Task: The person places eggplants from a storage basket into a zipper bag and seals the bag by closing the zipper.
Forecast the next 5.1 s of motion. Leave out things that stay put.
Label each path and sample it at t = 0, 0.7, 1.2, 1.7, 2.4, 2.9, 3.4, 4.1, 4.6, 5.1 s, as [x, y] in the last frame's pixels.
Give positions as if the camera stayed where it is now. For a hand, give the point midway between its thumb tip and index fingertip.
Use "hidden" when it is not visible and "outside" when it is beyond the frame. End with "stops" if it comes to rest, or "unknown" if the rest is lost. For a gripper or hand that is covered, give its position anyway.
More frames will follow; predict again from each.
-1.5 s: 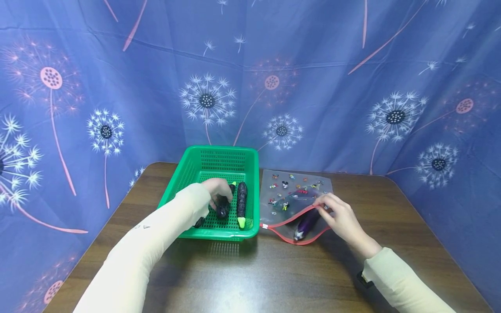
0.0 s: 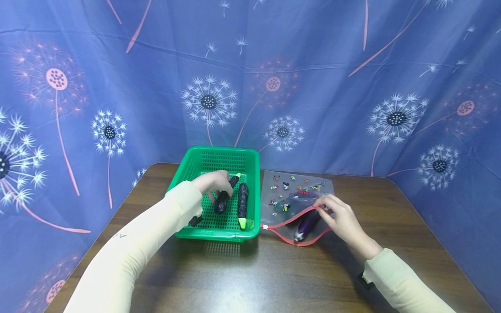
dark eggplant with green stem: [225, 194] [229, 189] [233, 188] [243, 193] [251, 198] [258, 206] [267, 213] [279, 223] [284, 230] [288, 235]
left hand: [235, 188] [239, 182] [244, 181] [254, 185] [262, 192] [270, 198] [280, 206] [291, 218] [297, 226] [302, 231]

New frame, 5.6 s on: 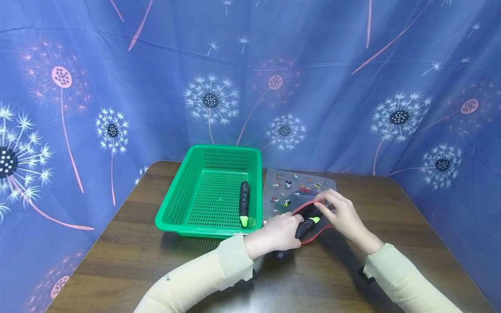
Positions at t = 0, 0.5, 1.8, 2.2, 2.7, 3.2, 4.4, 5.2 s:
dark eggplant with green stem: [295, 237] [302, 237] [307, 235] [306, 235] [307, 234] [308, 234] [311, 230] [313, 225]
left hand: [308, 235] [313, 237] [320, 241] [317, 241] [314, 246] [310, 253] [315, 247] [319, 241]

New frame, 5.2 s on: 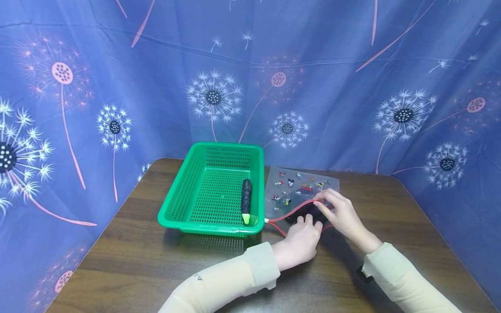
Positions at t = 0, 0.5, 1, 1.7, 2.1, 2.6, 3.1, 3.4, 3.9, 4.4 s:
left hand: [322, 240] [321, 239] [316, 242] [318, 237] [322, 233] [325, 229] [326, 225] [325, 225] [318, 230] [315, 233]

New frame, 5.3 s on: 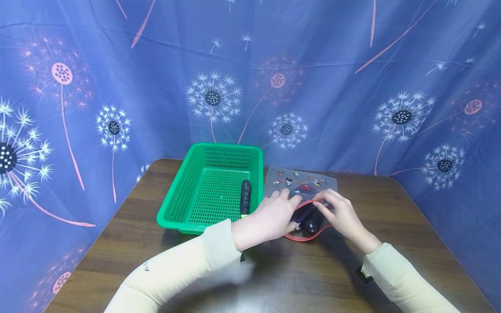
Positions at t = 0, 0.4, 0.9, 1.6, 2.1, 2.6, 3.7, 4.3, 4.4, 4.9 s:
left hand: [305, 214] [295, 196] [276, 177] [259, 169] [257, 172] [255, 181] [249, 185] stops

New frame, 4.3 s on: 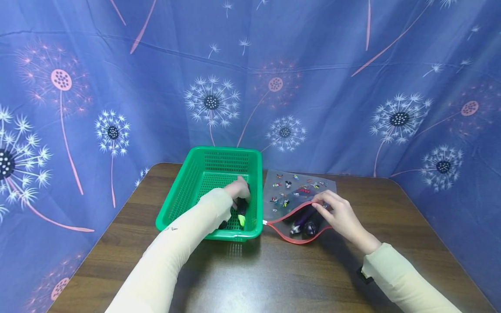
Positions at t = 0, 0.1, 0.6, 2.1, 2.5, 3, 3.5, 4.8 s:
dark eggplant with green stem: [243, 203] [242, 201] [241, 197] [236, 192] [237, 190] [239, 190] [242, 191] [255, 207]
left hand: [247, 188] [247, 187] [247, 186] [246, 182] [247, 180] [251, 179] [255, 179] [269, 193]

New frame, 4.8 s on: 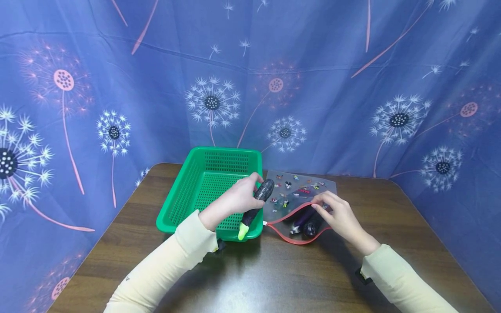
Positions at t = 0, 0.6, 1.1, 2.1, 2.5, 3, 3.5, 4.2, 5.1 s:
dark eggplant with green stem: [256, 206] [270, 219] [278, 228] [294, 240] [298, 239] [304, 236] [306, 235] [306, 233] [309, 232]
left hand: [270, 194] [285, 206] [293, 215] [310, 231] [314, 232] [320, 233] [321, 233] [321, 235] [309, 246]

